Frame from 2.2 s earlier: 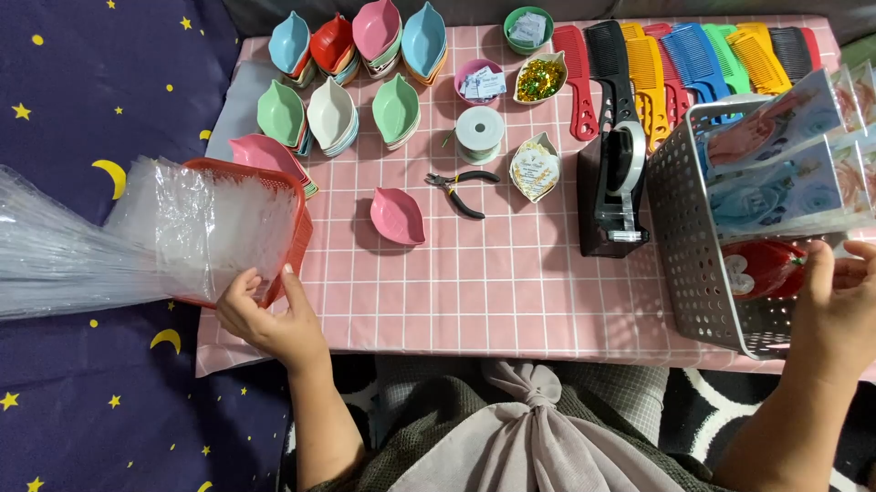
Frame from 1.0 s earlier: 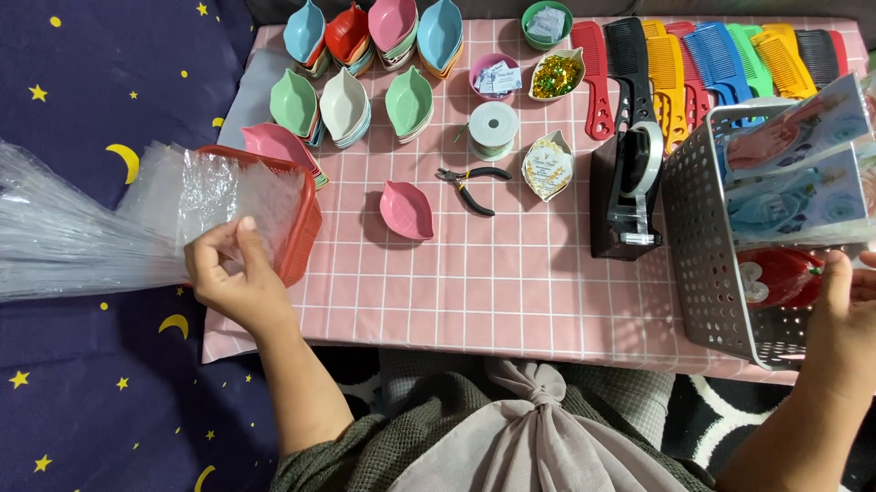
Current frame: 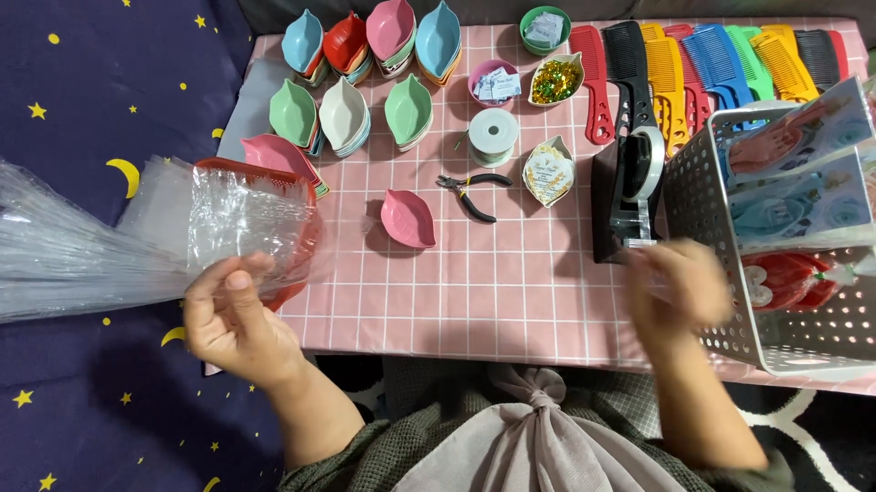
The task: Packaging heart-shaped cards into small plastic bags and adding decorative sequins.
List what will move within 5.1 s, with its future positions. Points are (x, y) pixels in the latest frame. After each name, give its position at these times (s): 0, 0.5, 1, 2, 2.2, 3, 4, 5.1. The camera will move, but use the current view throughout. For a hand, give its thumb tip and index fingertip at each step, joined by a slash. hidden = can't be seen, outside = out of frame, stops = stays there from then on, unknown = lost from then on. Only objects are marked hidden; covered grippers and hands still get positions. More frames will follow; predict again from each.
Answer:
pink leaf-shaped dish: (408, 217) (409, 219) (422, 202) (530, 154) (522, 162) (518, 175) (487, 183) (501, 192)
small clear plastic bag: (260, 232) (364, 211) (421, 240) (503, 220) (499, 224) (500, 230) (483, 215) (484, 219)
white heart-shaped card: (549, 172) (549, 172) (549, 172) hidden hidden hidden (539, 174) (519, 139)
left hand: (234, 272)/(233, 262) (321, 234)/(322, 224) (389, 230)/(396, 222) (496, 191)/(490, 191) (496, 193)/(482, 197) (489, 203)/(502, 170) (465, 185)/(477, 168) (472, 186)/(489, 175)
right hand: (635, 247)/(638, 249) (423, 207)/(426, 195) (442, 190)/(436, 178) (551, 121)/(548, 107) (539, 130)/(537, 118) (538, 140)/(536, 132) (550, 161)/(555, 154) (543, 133)/(537, 120)

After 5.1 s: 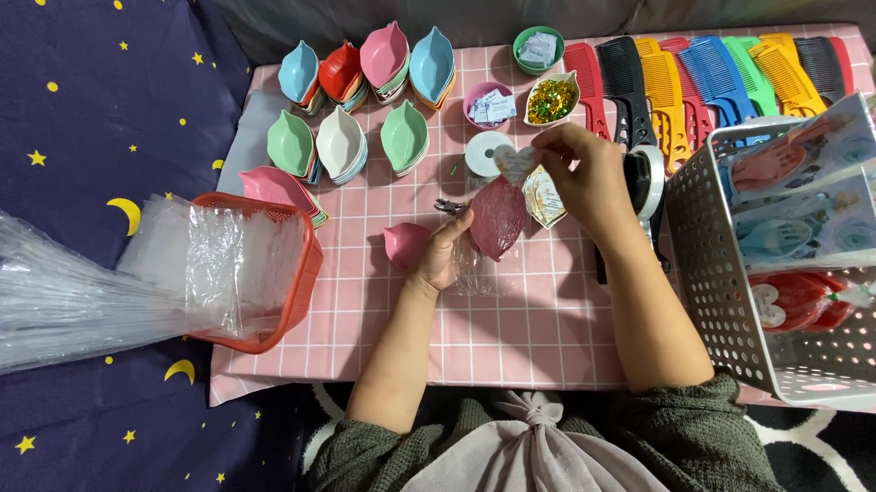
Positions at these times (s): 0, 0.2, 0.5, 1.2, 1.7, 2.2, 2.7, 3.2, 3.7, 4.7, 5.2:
pink leaf-shaped dish: (498, 217) (497, 218) (497, 219) (504, 237) (492, 215) (506, 209) (505, 262) (511, 231) (535, 186) (530, 208) (528, 209)
small clear plastic bag: (483, 242) (483, 241) (486, 239) (504, 231) (496, 198) (505, 194) (508, 266) (491, 278) (351, 306) (345, 321) (345, 321)
white heart-shaped card: (515, 163) (501, 193) (498, 221) (503, 240) (500, 223) (509, 213) (501, 262) (506, 235) (523, 193) (524, 212) (522, 213)
left hand: (470, 209)/(487, 197) (469, 206)/(488, 196) (470, 205)/(491, 197) (487, 229)/(497, 221) (481, 215)/(497, 205) (494, 217)/(502, 192) (494, 267)/(506, 237) (459, 274)/(481, 267) (326, 327)/(322, 312) (283, 290)/(276, 301) (251, 300)/(255, 288)
right hand: (539, 157)/(531, 144) (524, 175)/(514, 167) (504, 191)/(504, 185) (518, 179)/(516, 171) (559, 139)/(548, 143) (586, 136)/(579, 139) (547, 229)/(543, 224) (538, 195)/(542, 196) (574, 153)/(575, 157) (551, 168)/(559, 166) (548, 171)/(559, 168)

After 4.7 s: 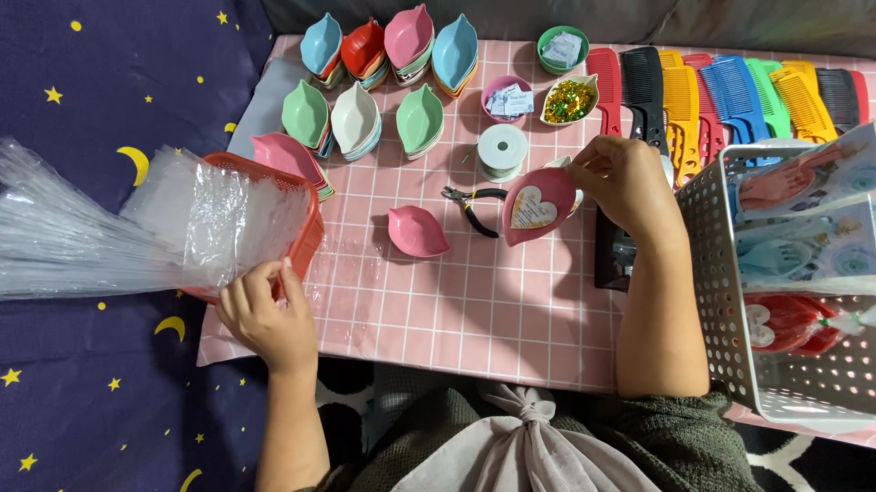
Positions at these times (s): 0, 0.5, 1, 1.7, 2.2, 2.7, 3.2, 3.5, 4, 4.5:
pink leaf-shaped dish: (538, 205) (536, 206) (555, 178) (560, 183) (546, 193) (525, 205) (519, 222) (518, 215) (515, 234) (542, 200)
white heart-shaped card: (531, 209) (529, 210) (548, 180) (549, 185) (538, 193) (519, 207) (514, 228) (512, 221) (515, 244) (534, 207)
small clear plastic bag: (246, 230) (247, 231) (325, 264) (514, 280) (510, 289) (497, 281) (498, 279) (493, 270) (506, 263) (523, 210)
left hand: (285, 258)/(276, 268) (253, 263)/(257, 251) (362, 272)/(337, 250) (496, 250)/(489, 237) (496, 246)/(484, 229) (486, 216)/(480, 218) (496, 235)/(491, 198) (498, 255)/(499, 227) (506, 225)/(512, 213) (537, 152)/(559, 131)
right hand: (564, 168)/(571, 167) (560, 170)/(571, 169) (602, 154)/(599, 145) (613, 141)/(611, 134) (586, 154)/(586, 144) (550, 166)/(551, 156) (538, 179)/(535, 173) (539, 179)/(537, 170) (533, 193)/(533, 186) (567, 157)/(567, 151)

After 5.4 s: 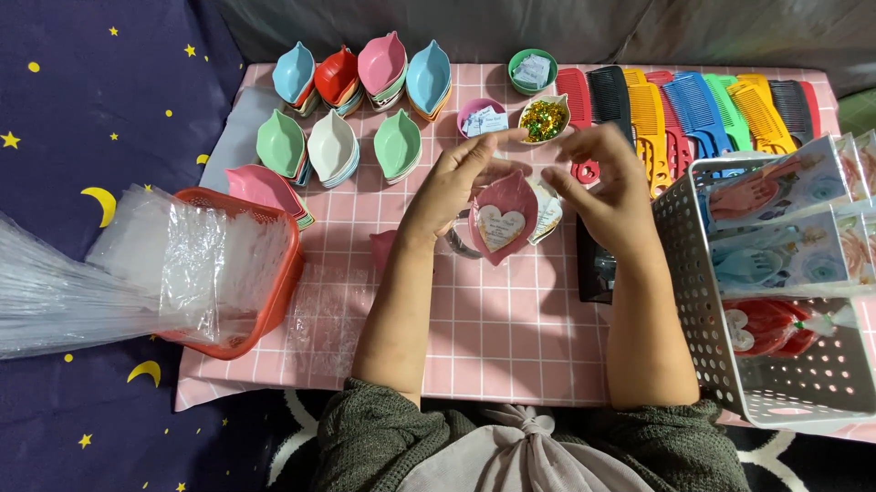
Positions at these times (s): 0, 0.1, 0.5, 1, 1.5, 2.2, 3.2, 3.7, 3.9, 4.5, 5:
pink leaf-shaped dish: (502, 216) (506, 206) (530, 185) (534, 131) (545, 132) (537, 190) (536, 211) (543, 215) stops
white heart-shaped card: (501, 227) (505, 216) (529, 196) (534, 148) (534, 151) (530, 199) (530, 220) (537, 222) (529, 227) (535, 227) (535, 230)
small clear plastic bag: (506, 198) (510, 184) (538, 158) (552, 93) (561, 99) (551, 155) (542, 186) (542, 196) (534, 203) stops
left hand: (493, 128)/(519, 119) (482, 123)/(511, 108) (509, 151)/(522, 111) (536, 192)/(523, 137) (516, 155)/(519, 123) (523, 165)/(525, 130) (520, 158)/(528, 148) (519, 172)/(519, 162) (512, 173)/(511, 168) (523, 180)/(519, 170) (524, 183)/(520, 171)
right hand: (537, 171)/(552, 151) (550, 157)/(569, 121) (594, 132)/(584, 139) (578, 155)/(589, 132) (544, 186)/(554, 174) (593, 143)/(592, 146) (581, 157)/(584, 145) (550, 172)/(579, 174) (532, 178)/(565, 177) (537, 173)/(565, 158) (536, 176)/(563, 161)

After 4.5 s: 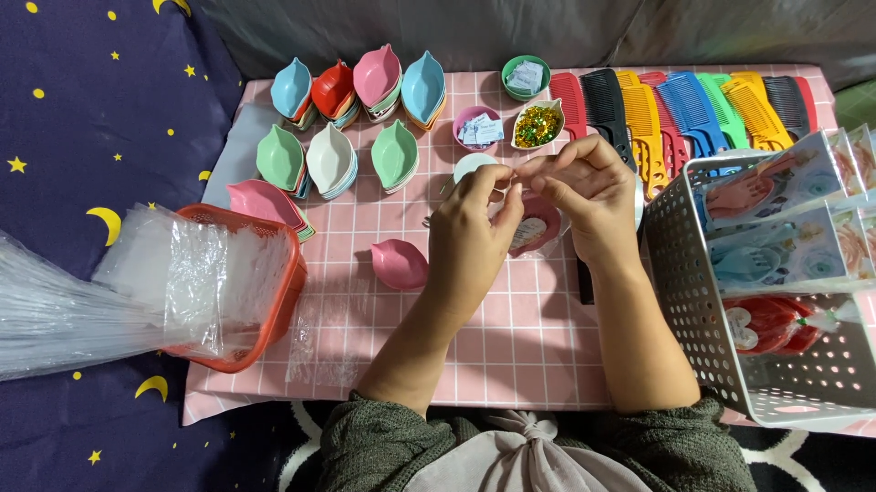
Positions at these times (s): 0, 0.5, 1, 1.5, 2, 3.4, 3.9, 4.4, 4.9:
right hand: (526, 179)/(554, 163) (525, 182)/(551, 167) (529, 183)/(554, 118) (509, 187)/(506, 180) (513, 183)/(509, 182) (523, 184)/(516, 164) (523, 183)/(513, 182) (529, 185)/(513, 182) (536, 186)/(529, 169)

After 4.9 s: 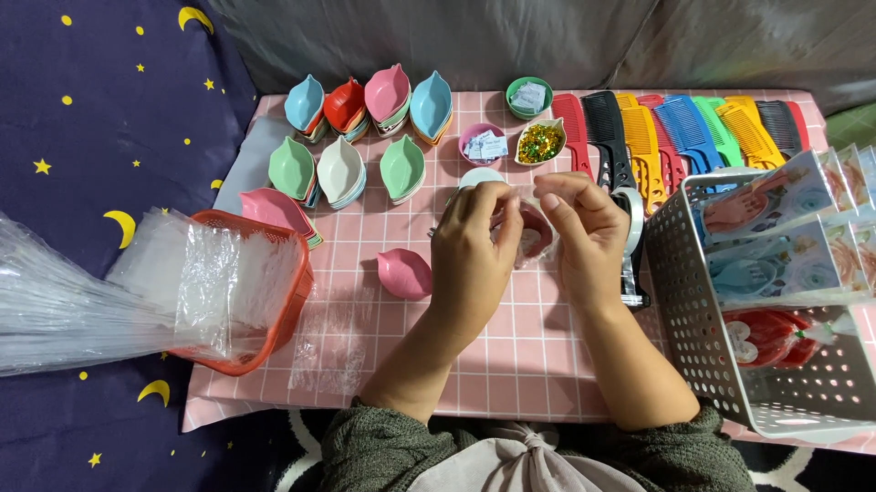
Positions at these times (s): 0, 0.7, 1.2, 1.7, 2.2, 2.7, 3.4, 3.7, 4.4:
pink leaf-shaped dish: (534, 235) (538, 239) (541, 254) (537, 249) (541, 258) (538, 242) stops
white heart-shaped card: (528, 243) (531, 250) (532, 263) (528, 257) (530, 267) (527, 248) (526, 260) (526, 262) (531, 257)
small clear plastic bag: (531, 223) (534, 226) (538, 236) (533, 235) (537, 243) (534, 230) stops
right hand: (540, 197)/(533, 181) (572, 187)/(566, 190) (545, 206)/(563, 201) (525, 209)/(542, 205) (541, 202)/(567, 183) (533, 206)/(558, 154) (519, 205)/(514, 199) (525, 202)/(517, 197) (532, 200)/(528, 186)

